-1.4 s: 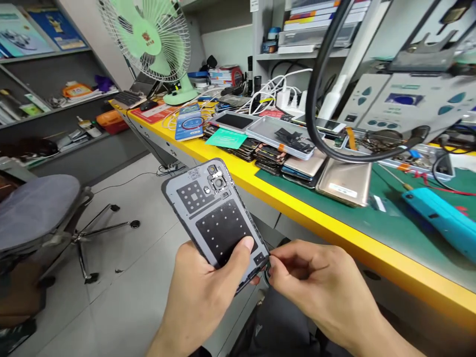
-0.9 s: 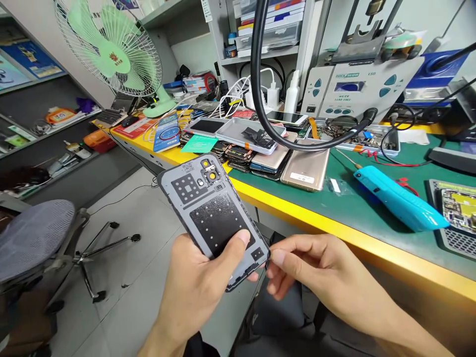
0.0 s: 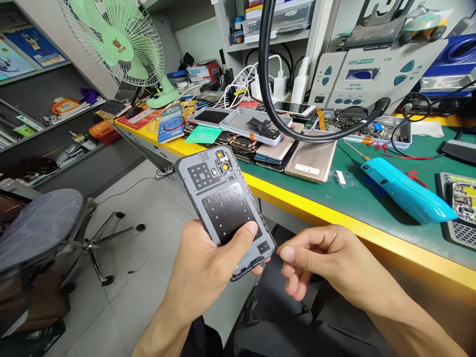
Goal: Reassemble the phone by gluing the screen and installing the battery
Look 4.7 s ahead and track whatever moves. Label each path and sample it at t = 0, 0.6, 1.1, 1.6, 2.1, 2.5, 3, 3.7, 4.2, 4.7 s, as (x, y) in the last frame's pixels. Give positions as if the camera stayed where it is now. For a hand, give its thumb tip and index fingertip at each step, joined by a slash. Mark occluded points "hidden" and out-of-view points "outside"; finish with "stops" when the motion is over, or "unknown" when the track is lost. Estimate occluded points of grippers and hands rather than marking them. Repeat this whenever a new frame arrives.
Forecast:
gray phone back cover: (225, 210) (201, 216) (188, 223) (192, 222) (198, 218) (198, 221) (197, 220) (201, 219) (188, 220) (175, 235)
left hand: (261, 221)/(263, 241) (244, 225)/(253, 252) (241, 232)/(248, 256) (241, 231)/(246, 254) (239, 224)/(244, 248) (239, 222)/(241, 251) (237, 223)/(238, 248) (240, 227)/(240, 246) (229, 225)/(226, 252) (220, 226)/(221, 232)
right hand: (277, 258)/(282, 268) (264, 244)/(263, 263) (260, 243)/(261, 254) (260, 238)/(261, 256) (263, 233)/(256, 250) (260, 230)/(255, 255) (253, 233)/(255, 254) (263, 245)/(262, 258) (250, 230)/(251, 246) (244, 229)/(241, 242)

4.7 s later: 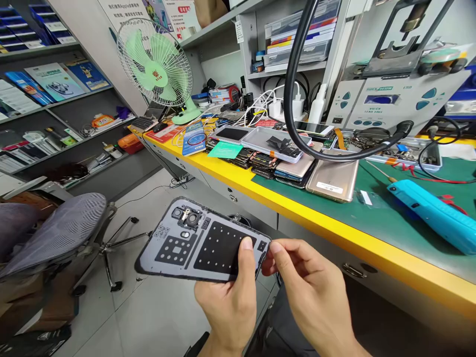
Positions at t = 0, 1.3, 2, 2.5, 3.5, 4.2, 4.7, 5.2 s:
gray phone back cover: (208, 245) (200, 236) (190, 243) (196, 281) (198, 292) (198, 278) (195, 258) (190, 263)
left hand: (249, 240)/(251, 246) (230, 227)/(245, 237) (222, 234)/(220, 229) (118, 250)/(171, 250) (214, 233)/(184, 271) (210, 228)/(213, 257) (210, 245)/(229, 239) (207, 238)/(229, 242)
right hand: (272, 245)/(268, 258) (261, 308)/(256, 316) (237, 261)/(239, 261) (245, 239)/(245, 251) (244, 226)/(241, 237) (217, 218)/(219, 228) (220, 237)/(219, 239) (210, 226)/(212, 237)

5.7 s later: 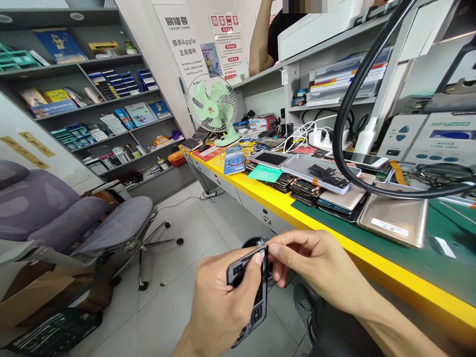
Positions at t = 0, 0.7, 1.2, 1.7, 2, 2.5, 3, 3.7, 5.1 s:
gray phone back cover: (252, 291) (255, 301) (254, 310) (254, 311) (257, 310) (260, 307) (263, 301) (261, 295) (261, 283)
left hand: (265, 255)/(286, 271) (265, 259)/(281, 276) (267, 266)/(286, 281) (267, 264)/(272, 290) (267, 260)/(273, 279) (267, 256)/(276, 267) (263, 249)/(258, 282) (266, 252)/(272, 252) (262, 244)/(256, 273)
right hand: (267, 247)/(265, 262) (272, 243)/(272, 269) (270, 252)/(274, 272) (270, 252)/(271, 268) (274, 248)/(271, 267) (269, 242)/(267, 259) (279, 260)/(277, 269) (268, 252)/(262, 256) (284, 261)/(279, 267)

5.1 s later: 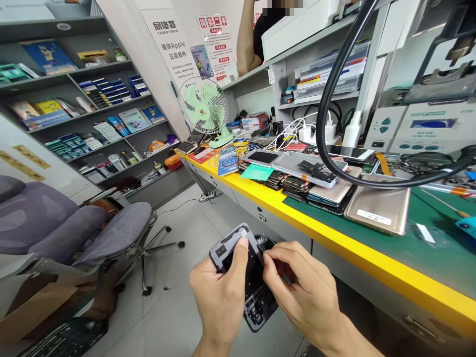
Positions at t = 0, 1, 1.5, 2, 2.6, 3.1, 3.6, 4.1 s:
gray phone back cover: (248, 278) (236, 269) (218, 255) (213, 248) (210, 256) (210, 300) (222, 330) (228, 323)
left hand: (248, 240)/(244, 269) (229, 226)/(227, 241) (212, 216)/(209, 221) (200, 218)/(198, 219) (189, 236)/(187, 232) (242, 264)/(214, 273) (253, 281)/(223, 296) (247, 272)/(219, 296)
right hand: (270, 256)/(265, 261) (300, 311)/(297, 319) unknown

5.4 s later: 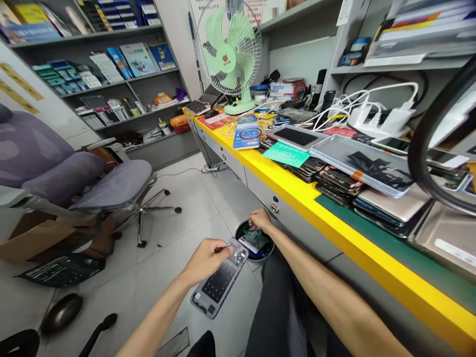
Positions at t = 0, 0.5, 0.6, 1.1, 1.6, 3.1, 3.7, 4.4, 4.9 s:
gray phone back cover: (221, 277) (218, 282) (211, 281) (200, 284) (209, 288) (235, 276) (225, 276) (226, 279) (223, 280)
left hand: (236, 247)/(215, 258) (240, 245)/(217, 250) (235, 246)/(211, 249) (227, 245)/(204, 251) (235, 243)/(213, 250) (241, 232)/(220, 251) (233, 243)/(210, 261) (233, 244)/(211, 269) (231, 243)/(205, 268)

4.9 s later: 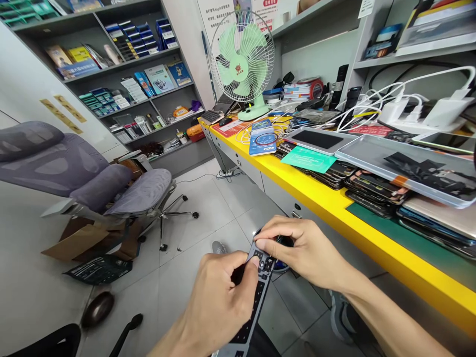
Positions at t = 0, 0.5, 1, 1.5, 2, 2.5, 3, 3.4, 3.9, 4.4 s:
gray phone back cover: (250, 300) (253, 297) (247, 296) (238, 296) (239, 287) (230, 277) (229, 275) (258, 294) outside outside
left hand: (255, 258)/(230, 285) (253, 251)/(232, 285) (243, 250)/(218, 284) (226, 249)/(206, 284) (231, 244)/(211, 275) (226, 244)/(207, 267) (226, 244)/(209, 267) (247, 262)/(247, 285) (291, 288)/(287, 317) (304, 320)/outside
right hand: (259, 242)/(255, 247) (274, 231)/(272, 237) (300, 234)/(295, 241) (309, 233)/(299, 246) (273, 222)/(274, 227) (266, 234)/(268, 232) (263, 227)/(266, 227) (266, 243)/(268, 257) (299, 285)/(297, 300) (316, 303)/(308, 321)

